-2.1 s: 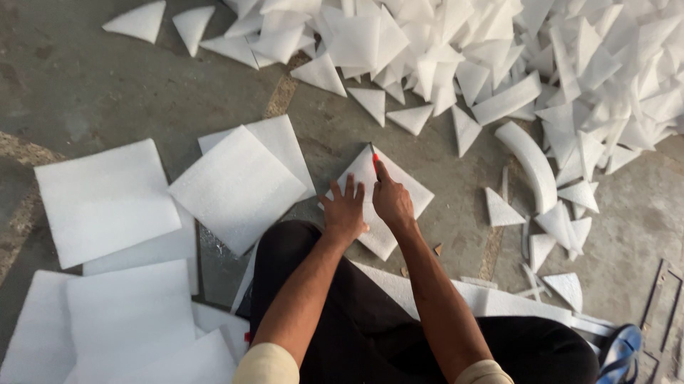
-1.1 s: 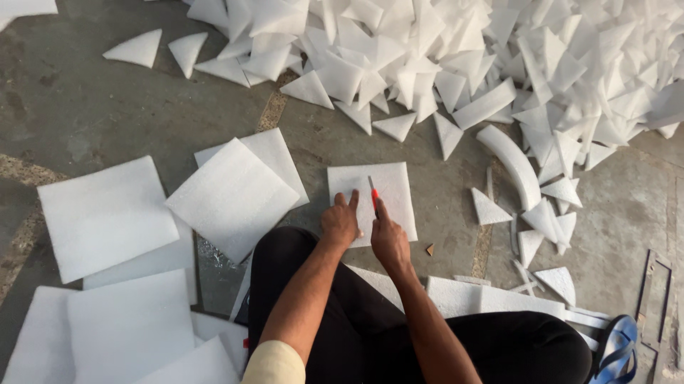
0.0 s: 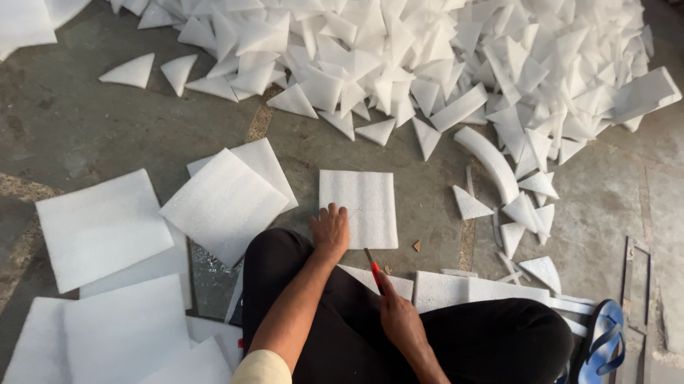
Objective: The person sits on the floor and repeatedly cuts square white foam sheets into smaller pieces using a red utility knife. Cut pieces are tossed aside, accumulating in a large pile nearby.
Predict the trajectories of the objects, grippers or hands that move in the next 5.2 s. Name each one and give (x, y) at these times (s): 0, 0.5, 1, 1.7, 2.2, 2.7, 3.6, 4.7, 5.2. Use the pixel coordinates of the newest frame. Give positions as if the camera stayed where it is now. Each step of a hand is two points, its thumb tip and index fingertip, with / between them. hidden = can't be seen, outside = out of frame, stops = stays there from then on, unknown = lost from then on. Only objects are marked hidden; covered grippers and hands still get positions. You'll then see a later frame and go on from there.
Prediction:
red utility knife: (376, 272) (357, 196) (364, 229) (406, 229) (389, 224) (397, 224) (381, 251) (446, 224) (426, 226)
square white foam sheet: (358, 209) (355, 213) (357, 212) (368, 229) (370, 229) (375, 239) (372, 276) (363, 223) hidden
left hand: (345, 231)/(341, 217) (349, 241)/(341, 200) (351, 239)/(344, 198) (341, 225)/(329, 204) (377, 236)/(368, 217) (364, 227)/(364, 213) (367, 280)/(371, 248) (367, 204)/(368, 174) (273, 157)/(229, 133)
right hand: (383, 298)/(384, 268) (360, 219)/(364, 196) (370, 253)/(368, 228) (401, 239)/(405, 231) (384, 238)/(380, 231) (379, 243)/(379, 241) (376, 284)/(378, 255) (440, 232)/(428, 235) (419, 235)/(413, 239)

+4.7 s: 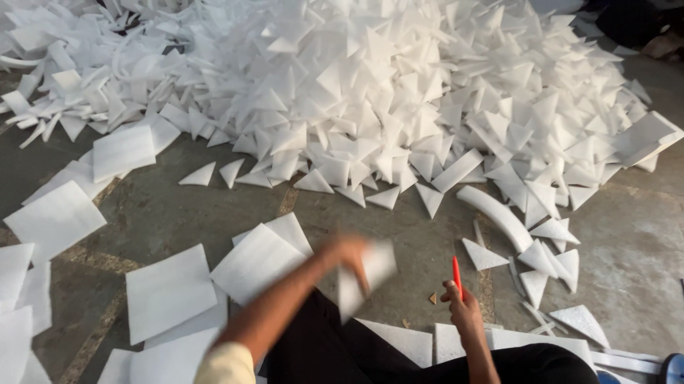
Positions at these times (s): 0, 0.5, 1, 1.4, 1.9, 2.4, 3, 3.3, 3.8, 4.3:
red utility knife: (456, 275) (437, 278) (424, 281) (422, 281) (409, 279) (361, 234) (366, 250) (387, 327) (375, 286) (354, 231)
square white foam sheet: (258, 266) (258, 266) (235, 257) (294, 212) (370, 259) (370, 263) stops
left hand: (367, 256)/(370, 230) (287, 221)/(252, 205) (238, 279)/(197, 282) (285, 250)/(278, 240) (362, 285)/(356, 256) (358, 273)/(357, 248) (356, 272)/(355, 248) (354, 274)/(354, 248) (360, 287)/(351, 253) (358, 281)/(352, 250)
right hand: (449, 282)/(442, 287) (429, 287)/(428, 293) (416, 290)/(418, 290) (417, 302)/(419, 289) (406, 302)/(416, 277) (367, 257)/(366, 232) (373, 265)/(370, 247) (395, 348)/(389, 320) (382, 309)/(382, 284) (358, 247)/(356, 227)

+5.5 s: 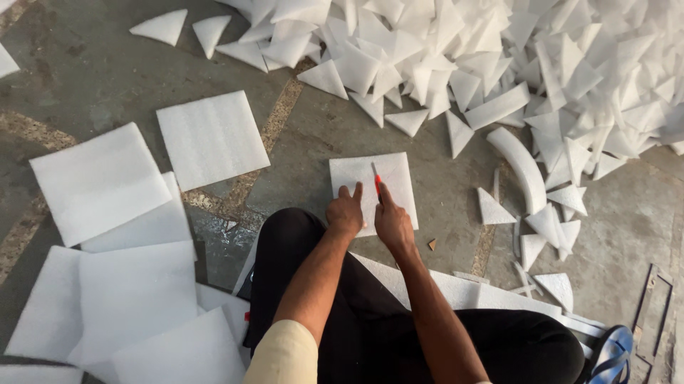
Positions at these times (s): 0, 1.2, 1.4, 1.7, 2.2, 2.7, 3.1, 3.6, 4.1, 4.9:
red utility knife: (378, 182) (388, 260) (386, 226) (379, 176) (379, 196) (414, 238) (435, 217) (418, 221) (407, 231) (406, 241)
square white foam sheet: (373, 195) (372, 193) (375, 197) (373, 197) (373, 194) (383, 208) (392, 219) (384, 216) (380, 231) (390, 259)
left hand: (365, 225)/(357, 181) (360, 211)/(359, 193) (363, 224)/(363, 183) (363, 220)/(363, 182) (360, 209)/(362, 176) (366, 219)/(371, 205) (371, 213)/(351, 189) (387, 216)/(381, 205) (378, 213)/(375, 196) (387, 268)/(388, 244)
right hand: (381, 207)/(384, 182) (392, 284)/(398, 255) (389, 252)/(393, 226) (381, 200)/(385, 175) (382, 216)/(381, 192) (414, 256)/(419, 245) (423, 226)/(422, 227) (401, 228)/(401, 218) (389, 246)/(391, 238) (394, 268)/(401, 241)

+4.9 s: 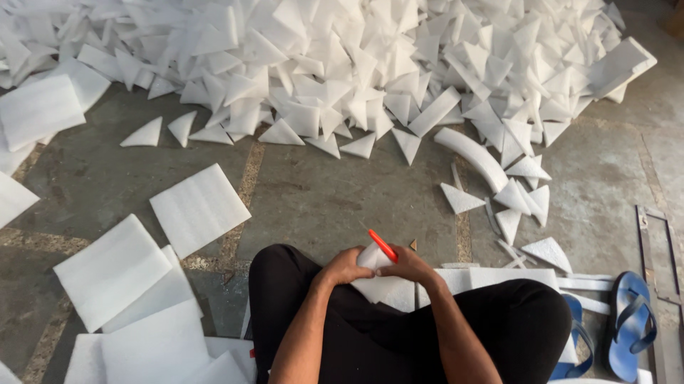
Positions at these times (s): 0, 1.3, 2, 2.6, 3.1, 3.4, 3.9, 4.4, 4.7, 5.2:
red utility knife: (383, 245) (416, 211) (388, 220) (384, 226) (410, 217) (372, 223) (331, 182) (336, 193) (368, 263) (364, 248)
square white foam sheet: (373, 266) outside hidden hidden hidden hidden hidden hidden hidden hidden
square white foam sheet: (200, 210) (200, 210) (200, 210) (228, 192) (338, 206) stops
left hand: (371, 274)/(370, 254) (277, 39)/outside (223, 230)/(198, 214) (222, 200)/(204, 201) (328, 228)/(330, 212) (335, 237)/(321, 202) (331, 228)/(325, 202) (330, 225)/(325, 201) (331, 228)/(326, 201) (339, 239)/(324, 208)
right hand: (377, 272)/(381, 248) (422, 216)/(411, 221) (390, 223)/(388, 228) (378, 233)/(387, 232) (398, 234)/(404, 227) (375, 242)/(382, 220) (339, 205)/(336, 181) (345, 208)/(338, 192) (380, 283)/(372, 258) (372, 269)/(370, 243)

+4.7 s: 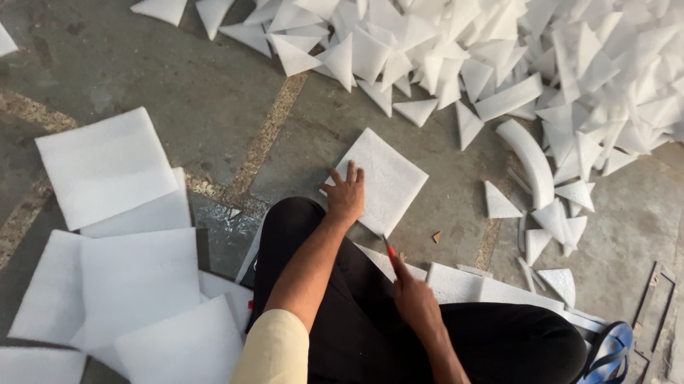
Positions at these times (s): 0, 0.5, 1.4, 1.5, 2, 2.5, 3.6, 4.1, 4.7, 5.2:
red utility knife: (391, 254) (392, 238) (375, 180) (381, 217) (389, 235) (379, 166) (389, 212) (380, 169) (407, 251) (439, 219)
square white foam sheet: (375, 182) (367, 181) (371, 186) (371, 187) (377, 186) (378, 189) (380, 191) (379, 192) (379, 196) (388, 210)
left hand: (356, 201)/(358, 168) (359, 213)/(353, 174) (361, 216)/(357, 169) (361, 217)/(358, 169) (369, 217)/(357, 178) (368, 220)/(360, 172) (370, 218)/(368, 179) (370, 218)/(367, 178) (372, 210)/(365, 187) (367, 193)/(356, 173)
right hand: (399, 279)/(396, 250) (396, 263)/(401, 235) (381, 204)/(380, 181) (387, 239)/(386, 215) (392, 261)/(397, 234) (380, 191)/(385, 165) (392, 239)/(397, 213) (382, 193)/(385, 169) (406, 278)/(415, 261) (424, 230)/(422, 230)

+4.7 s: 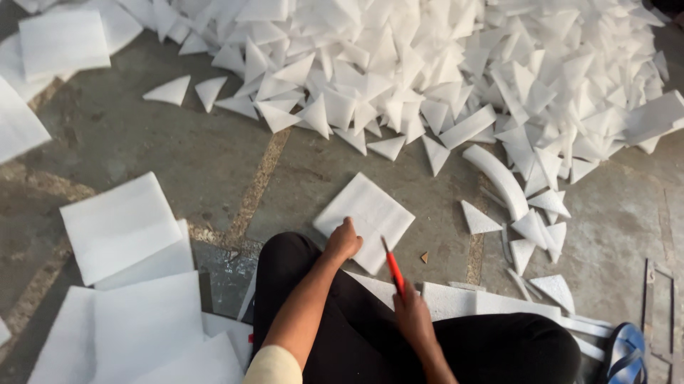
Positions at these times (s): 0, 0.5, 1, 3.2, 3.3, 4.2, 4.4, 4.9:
red utility knife: (394, 270) (421, 237) (416, 232) (452, 246) (446, 244) (442, 238) (433, 238) (415, 233)
square white foam sheet: (363, 223) (374, 235) (382, 240) (432, 263) (427, 263) (387, 197) hidden hidden
left hand: (358, 236)/(350, 217) (351, 221)/(339, 205) (376, 224)/(374, 210) unknown
right hand: (396, 295)/(403, 278) (409, 249)/(408, 250) (405, 241)/(400, 239) (434, 257)/(440, 258) (433, 257)/(437, 261) (447, 239)/(430, 239) (437, 240)/(422, 240) (419, 232)/(405, 234)

